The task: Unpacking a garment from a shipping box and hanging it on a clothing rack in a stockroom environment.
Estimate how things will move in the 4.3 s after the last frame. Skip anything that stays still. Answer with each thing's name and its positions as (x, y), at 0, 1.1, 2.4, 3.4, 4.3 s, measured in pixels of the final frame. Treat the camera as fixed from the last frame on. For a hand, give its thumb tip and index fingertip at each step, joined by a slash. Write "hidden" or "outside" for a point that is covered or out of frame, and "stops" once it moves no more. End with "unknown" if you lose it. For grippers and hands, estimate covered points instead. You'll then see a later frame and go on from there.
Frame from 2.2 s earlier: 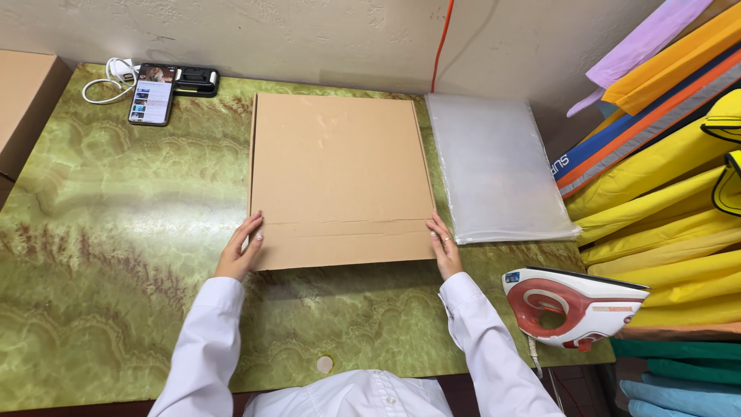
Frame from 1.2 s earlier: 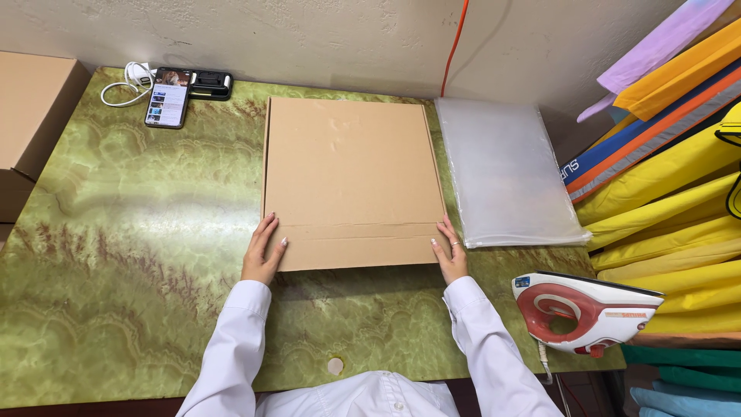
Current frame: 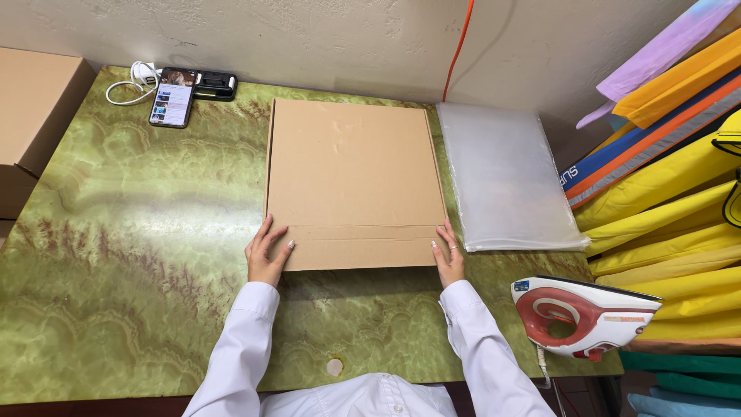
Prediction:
flat brown cardboard box with scuffed lid: (355, 183) (354, 181) (352, 172) (331, 284) (182, 353)
left hand: (292, 244)/(286, 229) (290, 247)/(283, 228) (274, 185)/(268, 191) (233, 342)/(232, 339) outside
right hand: (433, 246)/(436, 229) (427, 246)/(441, 224) (436, 194)/(443, 194) (442, 296)/(440, 290) (316, 316)/(319, 302)

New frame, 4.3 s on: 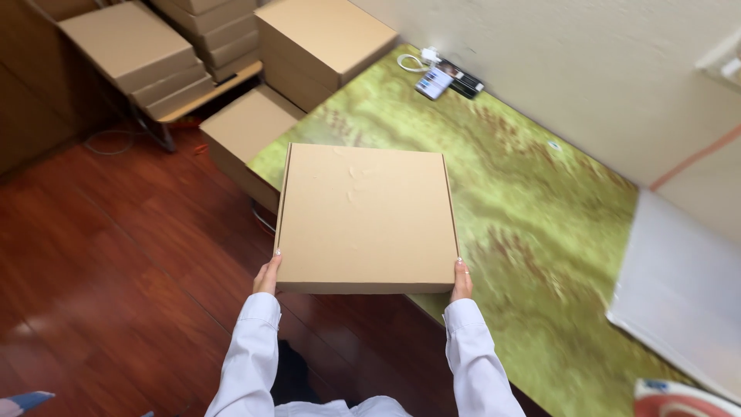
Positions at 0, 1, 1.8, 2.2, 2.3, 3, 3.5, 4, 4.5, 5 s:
flat brown cardboard box with scuffed lid: (367, 218) (257, 93) (275, 32) outside outside outside outside outside outside outside
flat brown cardboard box: (249, 130) (249, 130) (249, 130) (249, 130) (249, 130) (249, 130) (249, 130) (249, 130) (249, 130) (271, 151)
left hand: (284, 252)/(278, 260) (192, 138)/(188, 151) (216, 69)/(209, 80) (236, 9)/(234, 23) (238, 2)/(235, 14) outside/(251, 22) outside/(255, 17) outside/(248, 14) (235, 35)/(239, 49) (247, 99)/(242, 100)
right hand: (454, 257)/(455, 255) (357, 141)/(361, 141) (359, 98)/(357, 107) (355, 84)/(359, 91) (354, 76)/(358, 86) (341, 30)/(354, 48) (345, 34)/(357, 48) (343, 44)/(351, 61) (319, 82)/(318, 84) (307, 77)/(309, 78)

